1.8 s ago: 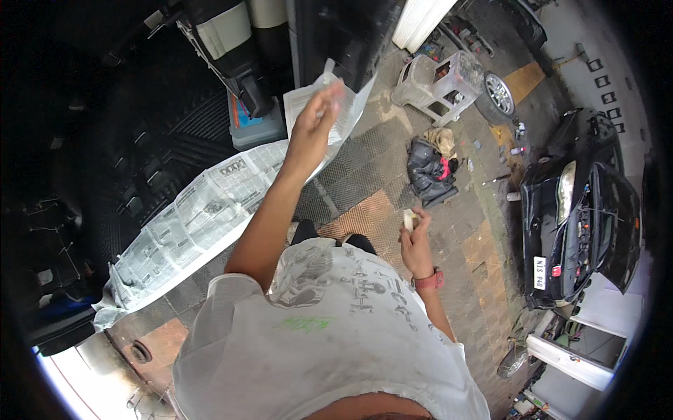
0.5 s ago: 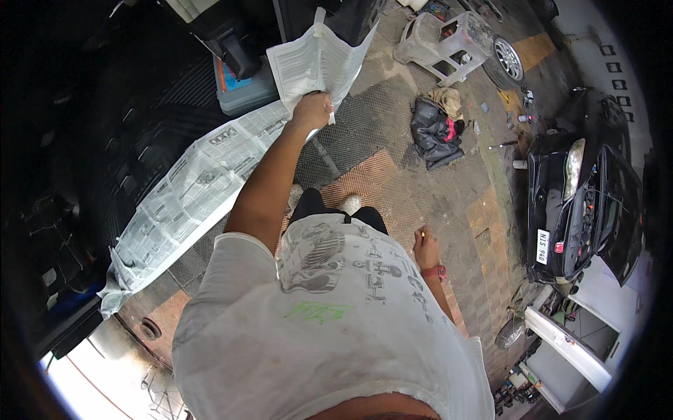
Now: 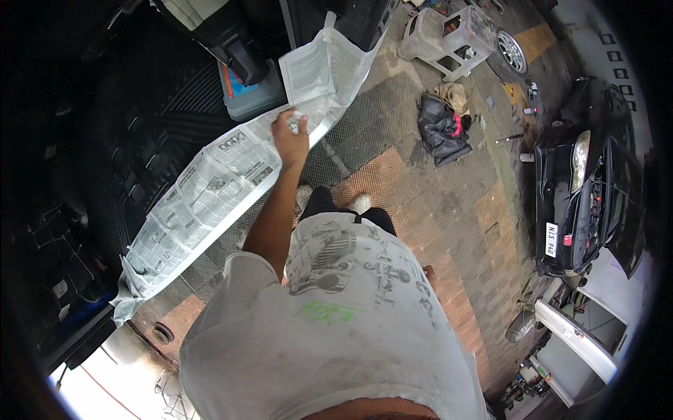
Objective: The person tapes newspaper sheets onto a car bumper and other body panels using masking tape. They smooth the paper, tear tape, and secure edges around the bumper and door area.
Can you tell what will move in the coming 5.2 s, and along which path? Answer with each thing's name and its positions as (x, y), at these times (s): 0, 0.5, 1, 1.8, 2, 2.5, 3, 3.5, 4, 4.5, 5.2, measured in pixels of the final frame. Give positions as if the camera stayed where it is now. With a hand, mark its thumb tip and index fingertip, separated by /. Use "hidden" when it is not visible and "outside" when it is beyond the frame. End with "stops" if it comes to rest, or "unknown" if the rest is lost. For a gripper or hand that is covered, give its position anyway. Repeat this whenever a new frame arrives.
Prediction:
masking tape roll: hidden hidden hidden hidden hidden hidden hidden hidden (425, 255) (444, 256) (454, 141)
left hand: (306, 119)/(294, 113) (296, 106)/(279, 101) (298, 99)/(282, 87) (289, 103)/(285, 98) (297, 105)/(289, 96) (300, 100)/(290, 105) (299, 102)/(286, 104) (311, 106)/(299, 103) (316, 111)/(310, 105) (309, 115)/(302, 119) (349, 140)/(341, 138)
right hand: (419, 268)/(422, 269) (436, 246)/(437, 249) (426, 265)/(428, 265) (426, 258)/(427, 260) (425, 257)/(427, 260) (426, 257)/(426, 260) (418, 258)/(419, 261) (416, 244)/(417, 246) (420, 256)/(424, 248) (445, 250)/(444, 248) (454, 141)/(456, 131)

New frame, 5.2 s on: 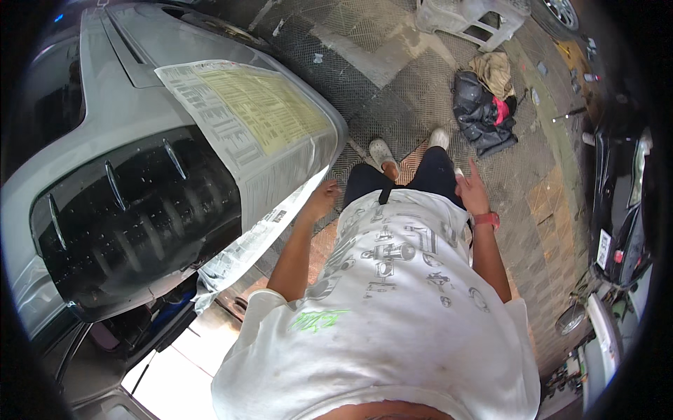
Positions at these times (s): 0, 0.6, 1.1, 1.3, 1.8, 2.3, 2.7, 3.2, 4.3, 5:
masking tape roll: (460, 175) (422, 95) (420, 57) hidden hidden hidden (407, 39) (391, 122) (322, 298) (365, 322)
left hand: (337, 190)/(335, 183) (400, 80)/(396, 86) (259, 56)/(250, 52) (250, 73)/(240, 61) (232, 63)/(222, 48) (389, 104)/(370, 103) (487, 212)/(494, 213) (474, 251)/(477, 247) (418, 356)/(422, 353) (381, 370)/(383, 370)
right hand: (458, 177)/(466, 159) (419, 91)/(410, 91) (418, 51)/(420, 52) (479, 68)/(481, 71) (474, 89)/(478, 92) (429, 9)/(433, 9) (403, 43)/(392, 37) (400, 122)/(376, 128) (329, 300)/(319, 298) (429, 296)/(417, 289)

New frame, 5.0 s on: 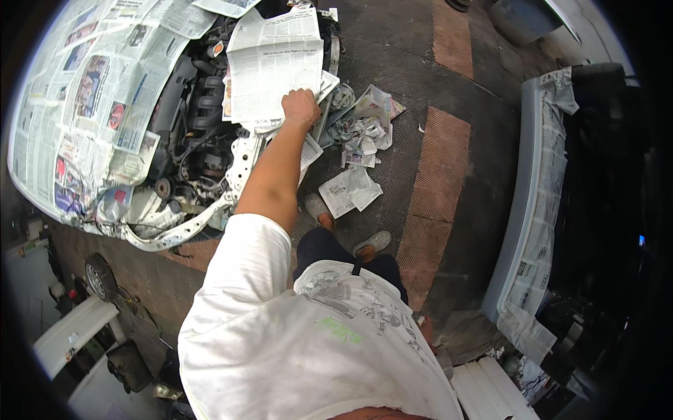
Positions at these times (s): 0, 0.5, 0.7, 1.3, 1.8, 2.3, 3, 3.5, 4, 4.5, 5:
masking tape roll: (460, 252) (425, 272) (410, 246) (396, 302) (387, 298) (372, 289) (375, 235) (376, 203) (360, 214) hidden hidden
large black-and-white newspaper sheet: (274, 65) (265, 51) (259, 146) (348, 317) (360, 276) (337, 296) (306, 283) (270, 107) (262, 133) (287, 156) (318, 172)
left hand: (317, 102)/(304, 97) (255, 61)/(244, 66) (282, 150)/(274, 132) (369, 269)/(374, 272) (366, 267)/(365, 267) (352, 263)/(352, 263) (176, 180)/(171, 180) (193, 181)/(186, 177) (282, 154)/(268, 125) (278, 164)/(276, 151) (259, 159)/(268, 153)
right hand: (417, 320)/(426, 309) (419, 275)/(427, 260) (395, 252)/(397, 234) (370, 304)/(387, 283) (348, 302)/(372, 285) (335, 291)/(357, 278) (474, 298)/(469, 288) (387, 173)/(385, 173) (363, 184)/(363, 186) (352, 208)/(357, 207) (403, 247)/(403, 247)

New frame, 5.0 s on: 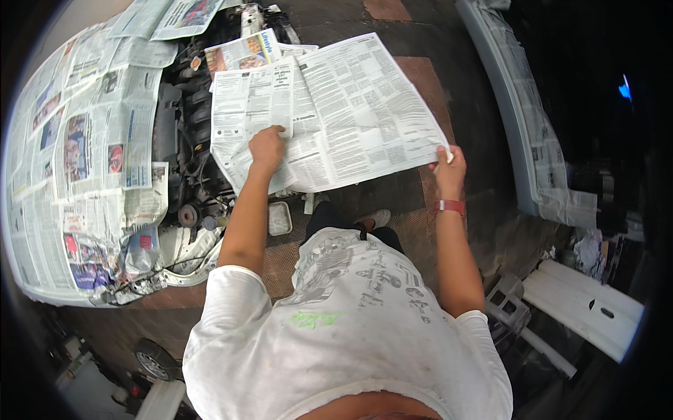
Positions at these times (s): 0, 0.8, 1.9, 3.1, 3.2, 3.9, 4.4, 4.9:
masking tape roll: hidden (499, 276) (559, 310) (557, 291) (556, 292) (577, 273) (575, 278) (579, 272)
large black-and-white newspaper sheet: (342, 113) (488, 210) (556, 249) (569, 267) (569, 268) (576, 279) (576, 271) (577, 270)
left hand: (276, 138)/(281, 131) (420, 198)/(426, 172) (575, 232)/(580, 233) (588, 237)/(589, 237) (589, 241)/(590, 240) (578, 270)/(579, 268) stops
right hand: (439, 146)/(439, 148) (516, 270)/(515, 265) (560, 290)/(566, 297) (558, 279)/(559, 281) (558, 280)/(559, 282) (575, 276)/(577, 272) (576, 275)/(575, 276) (581, 269)/(579, 271)

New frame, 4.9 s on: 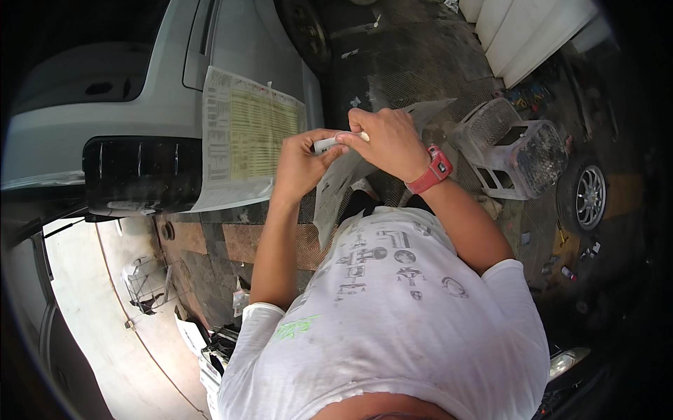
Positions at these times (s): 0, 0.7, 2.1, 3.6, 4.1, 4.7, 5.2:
masking tape roll: (363, 135) (432, 117) outside (443, 69) (339, 74) (276, 101) (267, 91)
large black-and-white newspaper sheet: (342, 176) (335, 162) (376, 71) (360, 139) (319, 136) (307, 173) (262, 179)
left hand: (347, 147)/(343, 137) (268, 155)/(265, 152) (340, 21)/(336, 11) (342, 124)/(344, 114) (311, 166)/(304, 140) (293, 244)/(293, 246) (158, 283)/(155, 285)
right hand: (345, 138)/(361, 130) (432, 123)/(428, 96) (402, 10)/outside (388, 120)/(389, 79) (332, 107)/(326, 102) (279, 124)/(275, 126) (269, 109)/(263, 113)

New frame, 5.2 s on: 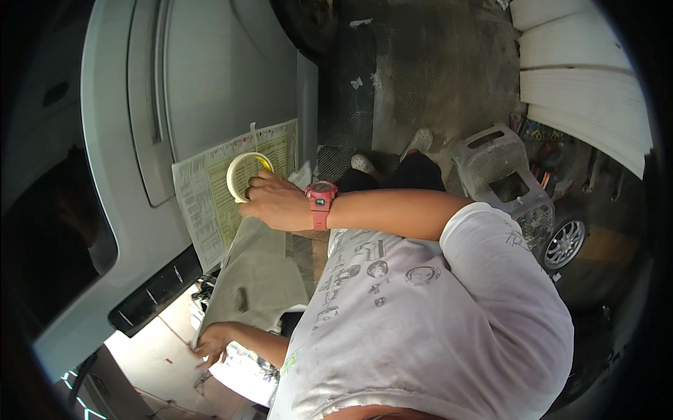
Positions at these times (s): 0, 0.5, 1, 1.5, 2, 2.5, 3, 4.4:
masking tape roll: (250, 176) (321, 119) (311, 126) (309, 129) (304, 134) (304, 133) (305, 133) (300, 139)
large black-and-white newspaper sheet: (258, 273) (223, 96) (222, 76) (220, 76) (215, 78) (216, 78) (224, 82) (234, 92)
left hand: (193, 349)/(190, 347) outside (300, 31)/(294, 16) (285, 49)/(282, 39) (279, 48)/(277, 41) (279, 48)/(277, 39) (282, 48)/(283, 48) (286, 78)/(285, 67)
right hand: (256, 213)/(250, 215) (294, 125)/(295, 122) (289, 118)/(290, 119) (290, 117)/(289, 121) (284, 121)/(283, 129) (284, 120)/(284, 129) (283, 118)/(282, 130) (282, 126)/(279, 136)

